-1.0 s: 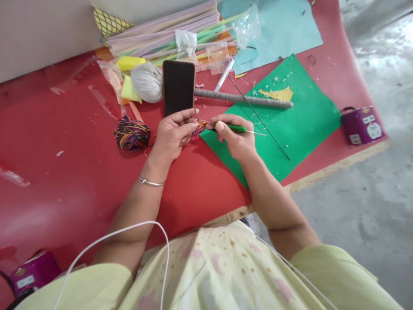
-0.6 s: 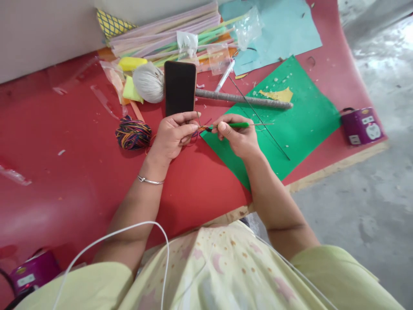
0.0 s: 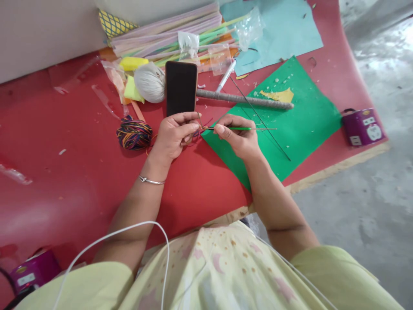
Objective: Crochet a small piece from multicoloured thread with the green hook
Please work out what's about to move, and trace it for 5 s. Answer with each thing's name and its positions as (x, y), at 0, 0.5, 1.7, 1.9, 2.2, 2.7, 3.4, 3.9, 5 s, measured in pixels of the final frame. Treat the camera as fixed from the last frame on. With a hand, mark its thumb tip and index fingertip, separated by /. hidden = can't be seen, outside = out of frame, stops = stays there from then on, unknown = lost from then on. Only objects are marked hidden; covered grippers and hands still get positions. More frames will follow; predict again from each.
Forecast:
green-handled crochet hook: (239, 129) (237, 131) (239, 127) (239, 128) (238, 129) (232, 142) (232, 142) (231, 142) (228, 144)
right hand: (216, 128)/(216, 133) (213, 129)/(215, 132) (218, 121)/(217, 130) (218, 122)/(217, 131) (216, 124)/(215, 131) (208, 140)/(207, 133) (209, 139)/(207, 134) (208, 140)/(207, 136) (206, 140)/(202, 132)

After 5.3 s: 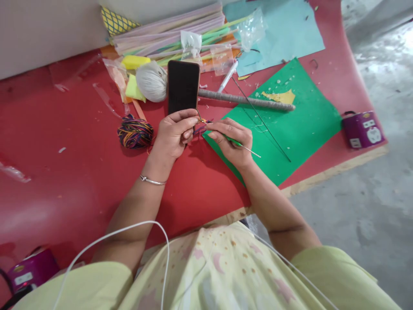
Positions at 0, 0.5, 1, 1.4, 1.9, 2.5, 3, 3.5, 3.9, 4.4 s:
green-handled crochet hook: (232, 140) (233, 137) (236, 132) (231, 138) (235, 136) (235, 136) (236, 136) (228, 141) stops
right hand: (208, 136)/(204, 129) (210, 133)/(205, 128) (215, 125)/(209, 125) (210, 134)/(205, 126) (214, 129)/(207, 126) (212, 129)/(207, 127) (212, 129)/(208, 128) (209, 133)/(203, 128) stops

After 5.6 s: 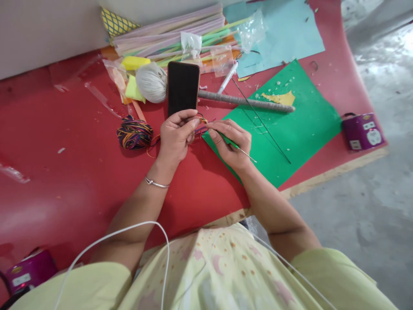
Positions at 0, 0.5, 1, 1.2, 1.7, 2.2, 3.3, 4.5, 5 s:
green-handled crochet hook: (229, 142) (235, 139) (234, 138) (235, 138) (243, 131) (245, 129) (245, 132) (237, 137) (238, 137)
small multicoloured crochet piece: (201, 124) (202, 124) (203, 123) (202, 123) (206, 123) (209, 123) (206, 125) (210, 125) (211, 126)
left hand: (202, 121)/(196, 113) (203, 119)/(195, 114) (203, 120)/(196, 115) (202, 120)/(196, 114) (201, 118)/(199, 115) (208, 124)/(206, 121) (204, 122)/(201, 121) (208, 126)/(208, 123) (209, 127)/(210, 124)
right hand: (210, 134)/(203, 128) (213, 130)/(208, 128) (214, 129)/(208, 127) (214, 129)/(208, 126) (229, 119)/(215, 118) (231, 116)/(217, 119) (224, 123)/(218, 125) (209, 128)/(211, 127) (211, 126)/(211, 128)

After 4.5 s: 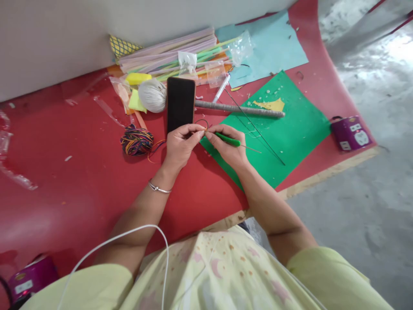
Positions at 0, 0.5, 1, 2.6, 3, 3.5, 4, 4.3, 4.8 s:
green-handled crochet hook: (231, 141) (231, 141) (232, 141) (237, 139) (244, 139) (255, 136) (243, 131) (244, 132) (255, 133)
small multicoloured crochet piece: (205, 131) (206, 132) (206, 132) (202, 133) (210, 131) (224, 121) (222, 128) (222, 128) (218, 133)
left hand: (204, 132)/(204, 130) (205, 133)/(205, 131) (205, 132)/(204, 131) (201, 124)/(201, 117) (211, 131)/(204, 104) (230, 131)/(219, 107) (227, 137)/(222, 115) (224, 135)/(217, 112) (221, 135)/(217, 115)
right hand: (205, 134)/(206, 133) (206, 132)/(206, 134) (206, 133)/(207, 136) (217, 128)/(211, 129) (222, 128)/(216, 128) (247, 124)/(232, 123) (252, 119)/(233, 124) (243, 115)/(232, 126) (249, 123)/(231, 132)

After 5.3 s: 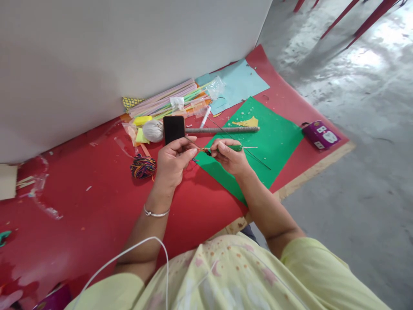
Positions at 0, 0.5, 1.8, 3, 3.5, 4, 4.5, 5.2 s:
green-handled crochet hook: (231, 148) (232, 149) (230, 148) (227, 149) (227, 150) (228, 150) (228, 152) (219, 167)
left hand: (199, 150)/(197, 139) (201, 151)/(198, 139) (200, 153)/(199, 142) (196, 153)/(198, 143) (196, 151)/(195, 142) (196, 150)/(194, 141) (195, 147)/(192, 139) (195, 145)/(188, 137)
right hand: (218, 142)/(212, 150) (218, 142)/(212, 149) (218, 150)/(212, 146) (217, 152)/(211, 150) (215, 153)/(211, 150) (214, 154)/(210, 151) (209, 154)/(207, 152) (201, 162)/(196, 157)

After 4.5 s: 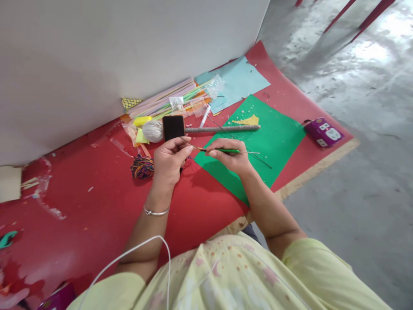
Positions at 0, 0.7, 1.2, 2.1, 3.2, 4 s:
green-handled crochet hook: (227, 152) (219, 166) (218, 167) (223, 158) (225, 157) (222, 161)
left hand: (194, 147)/(191, 139) (194, 145)/(187, 137) (198, 147)/(189, 134) (203, 148)/(195, 134) (197, 145)/(191, 133) (192, 144)/(187, 133)
right hand: (208, 154)/(206, 152) (200, 161)/(196, 157) (201, 161)/(198, 155) (204, 154)/(201, 151) (208, 148)/(203, 149) (205, 153)/(200, 153)

